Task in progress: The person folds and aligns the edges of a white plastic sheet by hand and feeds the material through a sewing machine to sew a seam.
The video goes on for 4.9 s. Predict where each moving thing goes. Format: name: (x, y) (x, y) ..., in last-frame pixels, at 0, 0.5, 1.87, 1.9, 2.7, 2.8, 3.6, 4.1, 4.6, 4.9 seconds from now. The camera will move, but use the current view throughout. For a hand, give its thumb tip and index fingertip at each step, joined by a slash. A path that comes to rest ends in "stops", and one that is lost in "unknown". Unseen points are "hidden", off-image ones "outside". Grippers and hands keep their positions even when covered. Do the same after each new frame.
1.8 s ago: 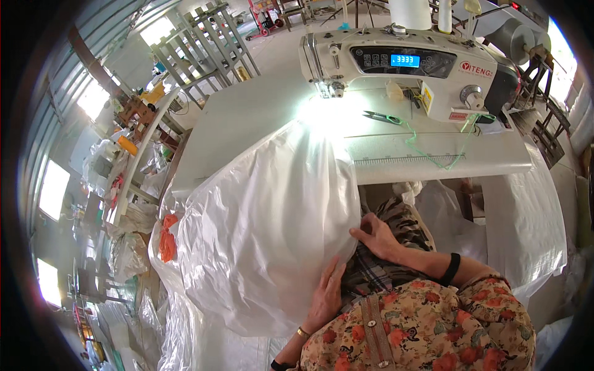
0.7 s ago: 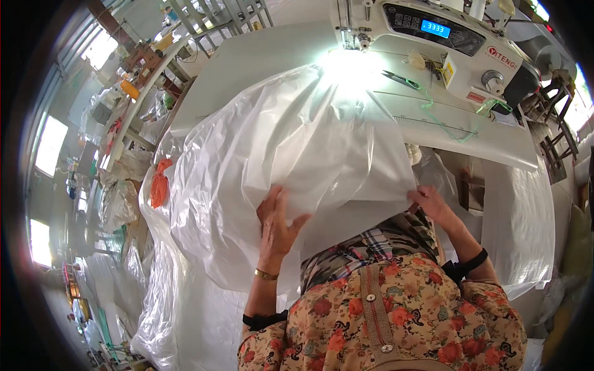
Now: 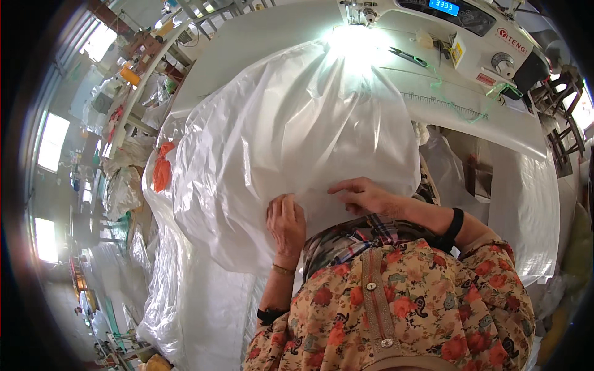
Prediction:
white plastic sheet: (290, 153) (295, 155) (291, 158) (293, 159) (299, 152) (300, 154) (294, 157) (301, 163) (292, 161) (286, 162)
left hand: (295, 203)/(293, 193) (288, 189)/(286, 190) (292, 182)/(287, 193) (292, 184)/(286, 195) (332, 202)/(332, 206) (331, 203)/(330, 208) (265, 177)/(262, 181) (320, 190)/(312, 200) (338, 198)/(329, 207) (347, 200)/(342, 205)
right hand: (340, 197)/(331, 195) (362, 156)/(355, 155) (360, 161)/(360, 163) (357, 168)/(358, 169) (332, 255)/(329, 246) (338, 256)/(332, 248) (408, 194)/(405, 196) (364, 183)/(369, 150) (392, 185)/(403, 171) (391, 197)/(399, 195)

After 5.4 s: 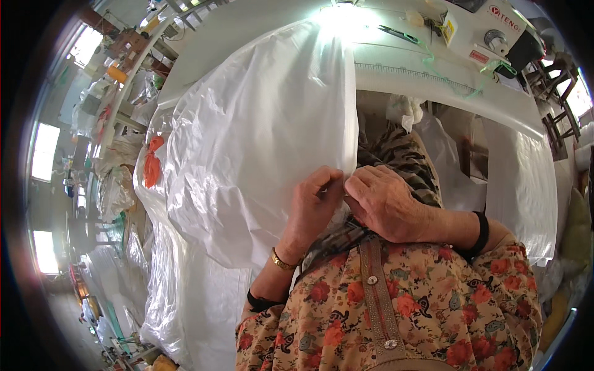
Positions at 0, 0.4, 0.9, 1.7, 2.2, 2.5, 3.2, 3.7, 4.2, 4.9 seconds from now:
white plastic sheet: (269, 144) (272, 132) (244, 110) (261, 134) (261, 133) (262, 127) (265, 113) (258, 116) (256, 108) (256, 116)
left hand: (341, 179)/(342, 180) (312, 174)/(304, 185) (298, 167)/(292, 168) (346, 184)/(342, 186) (342, 187)/(341, 187) (344, 186)/(343, 185) (345, 156)/(341, 156) (348, 148)/(347, 146) (344, 112)/(340, 111) (358, 116)/(353, 118)
right hand: (354, 198)/(354, 192) (354, 157)/(357, 142) (253, 152)/(247, 143) (349, 32)/(356, 34) (348, 43)/(348, 40) (347, 54)/(346, 52) (340, 51)/(339, 50) (348, 65)/(347, 65) (339, 44)/(340, 45) (352, 59)/(356, 60)

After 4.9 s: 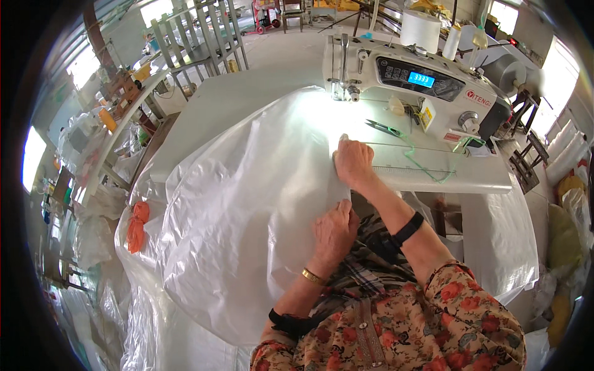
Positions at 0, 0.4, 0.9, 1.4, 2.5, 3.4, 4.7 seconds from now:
white plastic sheet: (255, 209) (256, 201) (247, 196) (249, 203) (273, 206) (270, 210) (266, 210)
left hand: (351, 211)/(346, 213) (347, 206)/(343, 205) (339, 172)/(334, 168) (276, 263)/(252, 244) (292, 249)/(291, 241) (274, 274)/(269, 270) (213, 267)/(204, 261)
right hand: (342, 154)/(345, 154) (342, 157)/(341, 159) (333, 136)/(337, 136) (335, 223)/(333, 213) (343, 276)/(345, 269) (304, 248)/(304, 243) (285, 314)/(290, 316)

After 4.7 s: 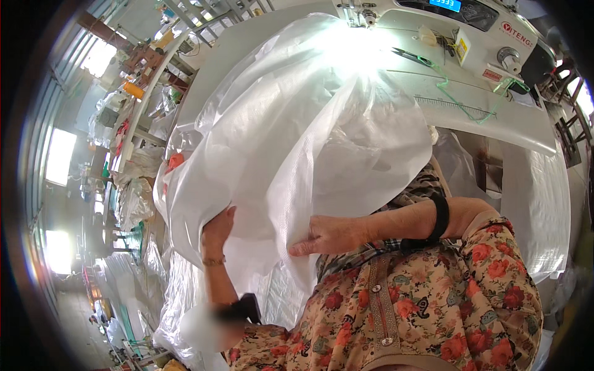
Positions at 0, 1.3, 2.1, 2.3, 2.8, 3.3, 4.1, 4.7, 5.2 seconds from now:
white plastic sheet: (288, 144) (307, 148) (296, 161) (280, 165) (303, 160) (305, 155) (307, 160) stops
left hand: (238, 205)/(231, 200) (269, 166)/(265, 144) (224, 221)/(227, 210) (192, 262)/(191, 257) (318, 276)/(316, 260) (306, 201)/(307, 171) (351, 221)/(345, 207) (307, 210)/(308, 199) (332, 217)/(331, 217)
right hand: (295, 252)/(303, 255) (350, 144)/(351, 148) (358, 164)/(355, 179) (358, 194)/(356, 209) (372, 187)/(363, 181) (376, 181)/(370, 184) (348, 226)/(334, 209) (360, 222)/(359, 225) (343, 240)/(355, 230)

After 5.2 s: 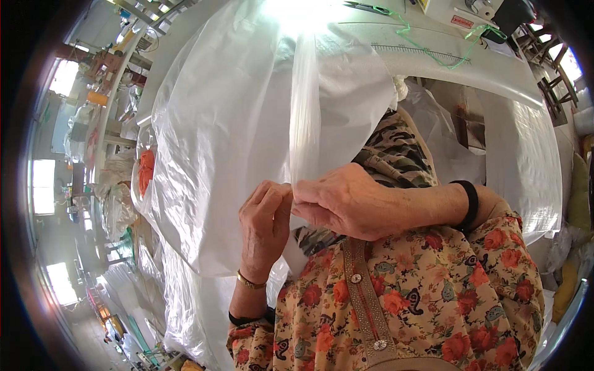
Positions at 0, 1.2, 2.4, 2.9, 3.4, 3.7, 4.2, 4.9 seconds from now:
white plastic sheet: (252, 130) (252, 115) (239, 127) (240, 129) (226, 116) (223, 112) (226, 133) (241, 133)
left hand: (289, 190)/(288, 190) (283, 177)/(285, 180) (312, 180)/(312, 182) (307, 180)/(304, 186) (234, 151)/(228, 154) (280, 187)/(279, 186) (314, 190)/(309, 197) (343, 183)/(338, 185)
right hand: (300, 214)/(313, 202) (292, 200)/(287, 181) (327, 239)/(328, 232) (318, 241)/(319, 235) (263, 135)/(255, 115) (254, 147)/(242, 130) (317, 44)/(323, 54) (325, 15)/(329, 19)

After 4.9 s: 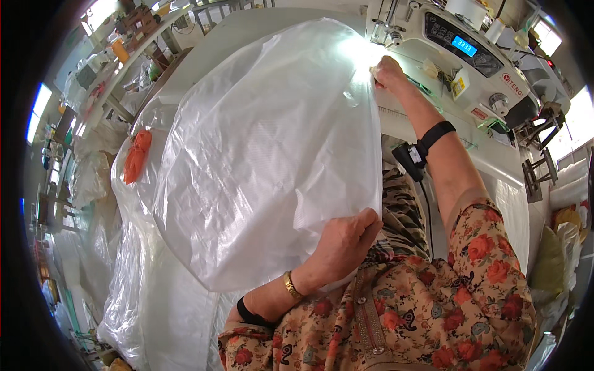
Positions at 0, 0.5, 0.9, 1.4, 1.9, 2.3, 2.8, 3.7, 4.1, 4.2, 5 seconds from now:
white plastic sheet: (274, 153) (275, 159) (275, 155) (274, 146) (275, 142) (279, 132) (277, 129) (273, 126) (271, 124) (272, 123) (275, 114)
left hand: (377, 224)/(371, 225) (382, 224)/(372, 226) (377, 225)/(371, 226) (365, 222)/(362, 221) (375, 204)/(369, 205) (368, 189)/(364, 190) (371, 171)/(364, 173) (371, 143)/(365, 145) (367, 156)/(363, 156) (369, 157)/(365, 156) (364, 136)/(359, 136)
right hand: (372, 74)/(374, 79) (375, 72)/(374, 71) (377, 88)/(377, 88) (370, 91)/(370, 92) (373, 98)/(372, 99) (368, 95)/(368, 94) (368, 92)/(371, 95) (361, 81)/(360, 83) (367, 98)/(367, 99) (368, 97)/(368, 98) (357, 80)/(354, 81)

